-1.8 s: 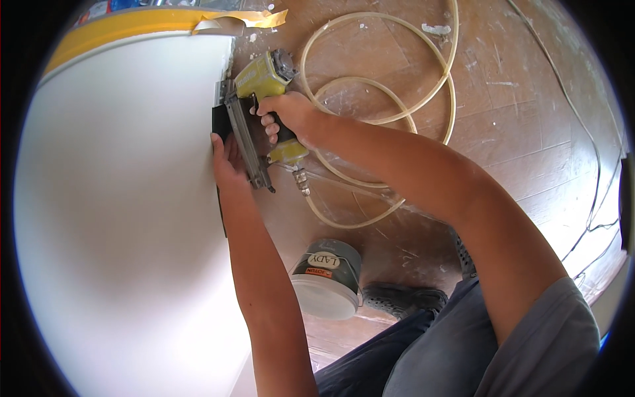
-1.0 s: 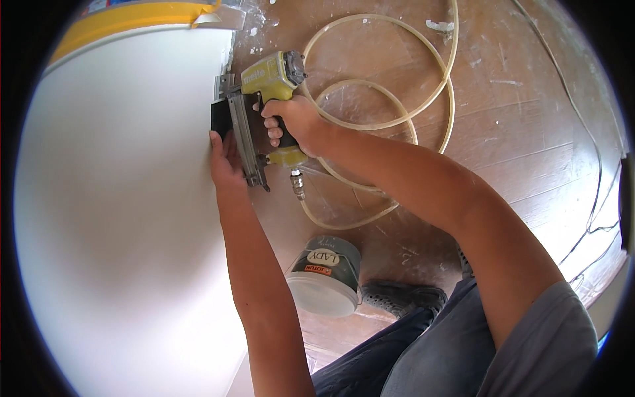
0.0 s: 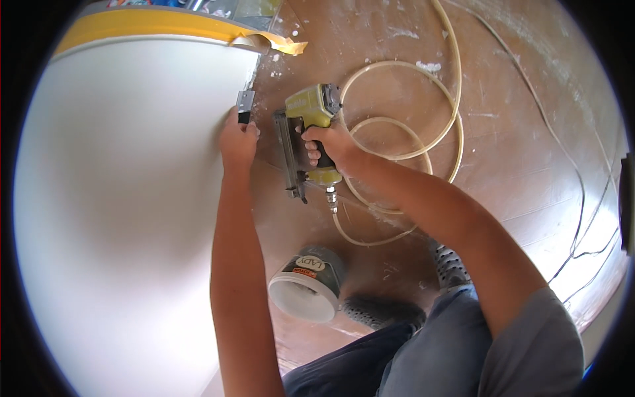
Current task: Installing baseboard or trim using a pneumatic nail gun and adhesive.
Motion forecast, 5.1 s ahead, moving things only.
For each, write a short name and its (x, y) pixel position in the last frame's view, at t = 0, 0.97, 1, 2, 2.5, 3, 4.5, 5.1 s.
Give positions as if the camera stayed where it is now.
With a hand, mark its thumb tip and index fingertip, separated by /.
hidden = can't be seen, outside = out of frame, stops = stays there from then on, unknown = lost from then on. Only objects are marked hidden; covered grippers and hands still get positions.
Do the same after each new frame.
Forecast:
yellow pneumatic nail gun: (311, 121) (380, 183) (378, 185) (374, 210) stops
black baseboard trim piece: (243, 118) (239, 175) (239, 178) (298, 343) (266, 311) (284, 328) (267, 334) (270, 332)
beige coiled air hose: (402, 157) (444, 86) (443, 85) (428, 71) stops
small metal mounting clip: hidden hidden hidden hidden hidden (313, 326) (262, 336) (259, 337)
left hand: (253, 124)/(244, 110) (235, 202)/(229, 198) (235, 204)/(230, 199) (304, 353)/(303, 348) (271, 319)/(271, 316) (286, 332)/(288, 321) (268, 337)/(264, 330) (271, 335)/(266, 328)
right hand: (305, 136)/(303, 132) (399, 202)/(383, 163) (403, 207)/(385, 170) (316, 276)/(303, 260) (303, 272)/(296, 265) (317, 329)/(312, 325) (265, 338)/(259, 332) (260, 340)/(259, 333)

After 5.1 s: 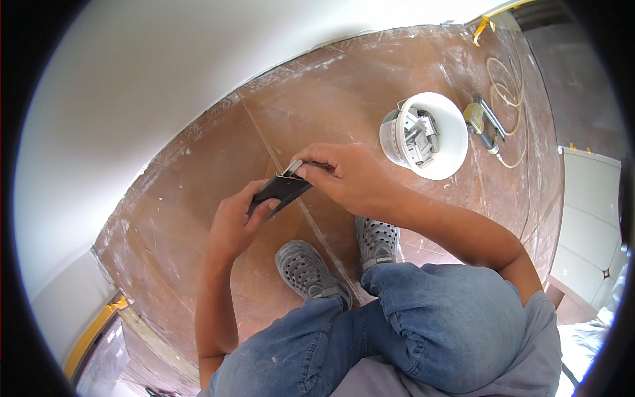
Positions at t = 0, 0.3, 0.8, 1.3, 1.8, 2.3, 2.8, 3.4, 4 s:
yellow pneumatic nail gun: (481, 123) (481, 123) (481, 123) (481, 123) (481, 123) (481, 123) (481, 123) (477, 121) (443, 126)
black baseboard trim piece: (275, 195) (274, 193) (279, 201) (237, 130) (245, 90) (246, 83) (236, 89) (230, 92) (227, 91)
white plastic bucket of clips: (426, 136) (426, 136) (426, 136) (426, 136) (426, 136) (426, 136) (447, 160) (478, 227) (478, 227)
beige coiled air hose: (508, 100) (508, 100) (508, 100) (508, 100) (508, 100) (508, 100) (508, 100) (508, 100) (490, 130)
small metal mounting clip: (295, 169) (290, 166) (304, 173) (306, 99) (301, 63) (297, 57) (296, 58) (291, 59) (291, 57)
left hand: (274, 202)/(270, 184) (275, 200)/(269, 184) (283, 206)/(280, 201) (236, 135)/(231, 128) (240, 94)/(238, 86) (243, 80)/(244, 90) (245, 79)/(247, 85) (250, 75)/(248, 84) (263, 65)/(264, 71)
right hand: (307, 171)/(300, 164) (303, 168)/(297, 163) (295, 190)/(297, 175) (293, 110)/(294, 101) (268, 85)/(281, 81) (272, 83)/(278, 74) (409, 135)/(414, 130) (477, 143)/(487, 120) (436, 148)/(452, 122)

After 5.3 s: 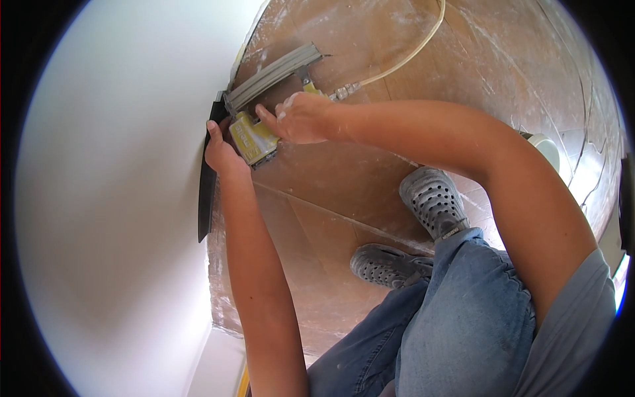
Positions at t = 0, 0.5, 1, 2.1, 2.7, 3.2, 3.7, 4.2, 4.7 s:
yellow pneumatic nail gun: (263, 121) (263, 119) (266, 118) (271, 102) (271, 102) (273, 104) (273, 105) stops
black baseboard trim piece: (207, 171) (207, 171) (208, 171) (203, 178) (203, 181) stops
beige coiled air hose: (412, 58) (413, 57) (418, 56) (364, 115) stops
right hand: (288, 127)/(263, 109) (285, 127)/(263, 109) (293, 126)/(267, 108) (269, 115)/(259, 114) (268, 115)/(262, 116) (270, 116)/(260, 117) stops

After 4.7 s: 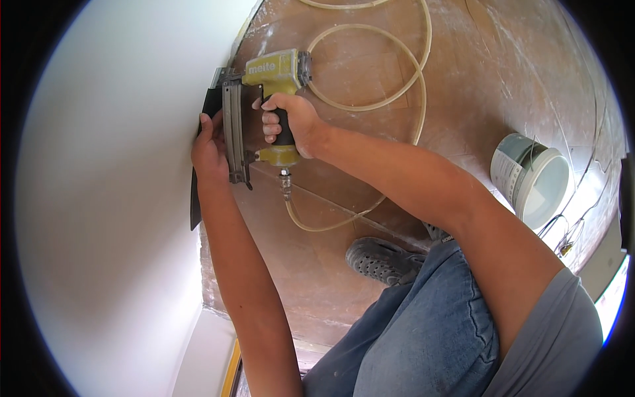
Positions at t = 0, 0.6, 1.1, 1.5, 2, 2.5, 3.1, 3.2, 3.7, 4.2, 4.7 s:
yellow pneumatic nail gun: (271, 93) (270, 97) (269, 98) (272, 98) (315, 91) (358, 48) (365, 92) (363, 96) (364, 105) stops
black baseboard trim piece: (195, 172) (195, 173) (195, 175) (194, 175) (199, 159) (211, 151) (223, 171) (237, 183) (304, 293) (312, 297) (295, 296)
beige coiled air hose: (369, 107) (368, 109) (368, 109) (367, 108) (409, 66) outside outside stops
left hand: (202, 115)/(225, 109) (202, 117)/(224, 111) (203, 119)/(224, 114) (198, 120)/(220, 113) (228, 91)/(211, 81) (221, 165)/(202, 157) (220, 184)/(217, 180) (230, 196)/(227, 189) (295, 307)/(293, 303) (309, 305)/(312, 302) (291, 301)/(292, 298)
right hand: (267, 106)/(255, 105) (266, 110)/(254, 110) (265, 112)/(254, 112) (267, 112)/(257, 110) (315, 105)/(303, 102) (389, 85)/(380, 24) (399, 97)/(363, 74) (398, 99)/(362, 75) (396, 122)/(364, 85) (562, 175)/(556, 165) (525, 149)/(527, 133)

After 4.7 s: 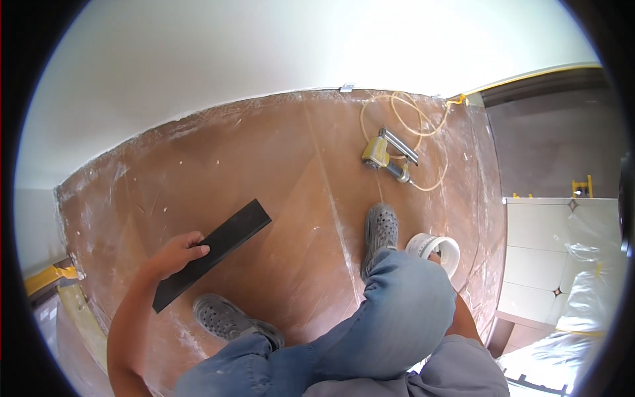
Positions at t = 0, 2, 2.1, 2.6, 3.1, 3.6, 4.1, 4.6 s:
black baseboard trim piece: (213, 250) (181, 289) (181, 298) (213, 278) (212, 232) (217, 235) (214, 228) (219, 230)
left hand: (208, 250)/(202, 254) (206, 272)/(194, 259) (212, 275)/(200, 260) (131, 264)/(135, 258) (128, 268)/(130, 260) (131, 276)/(134, 262) (138, 278)/(142, 265) (150, 276)/(140, 260)
right hand: (418, 258)/(420, 250) (206, 257)/(203, 251) (206, 263)/(207, 257) (240, 235)/(247, 219) (243, 207)/(248, 190) (244, 210)/(249, 193) stops

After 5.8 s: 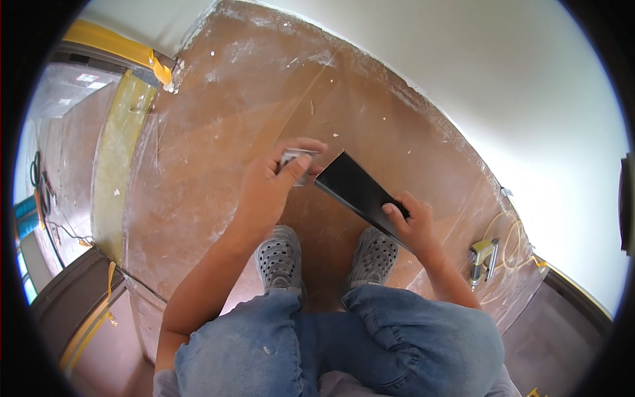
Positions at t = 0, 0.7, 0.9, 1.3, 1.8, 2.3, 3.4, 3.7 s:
black baseboard trim piece: (367, 197) (378, 201) (375, 201) (372, 202) (370, 206) (365, 218) (462, 133) (467, 137)
small metal mounting clip: (298, 164) (304, 178) (306, 183) (316, 180) (315, 184) (298, 192) (414, 92) (418, 94)
left hand: (312, 158)/(313, 148) (306, 190)/(306, 183) (307, 193)/(309, 191) (317, 181)/(320, 183) (332, 195)/(324, 189) (318, 205)/(316, 193) (434, 134)/(423, 124) (448, 119)/(433, 116)
right hand: (384, 206)/(394, 205) (393, 207)/(405, 200) (390, 206)/(402, 199) (393, 208)/(407, 201) (387, 213)/(400, 205) (372, 226)/(385, 217) (467, 142)/(472, 137) (459, 156)/(462, 155)

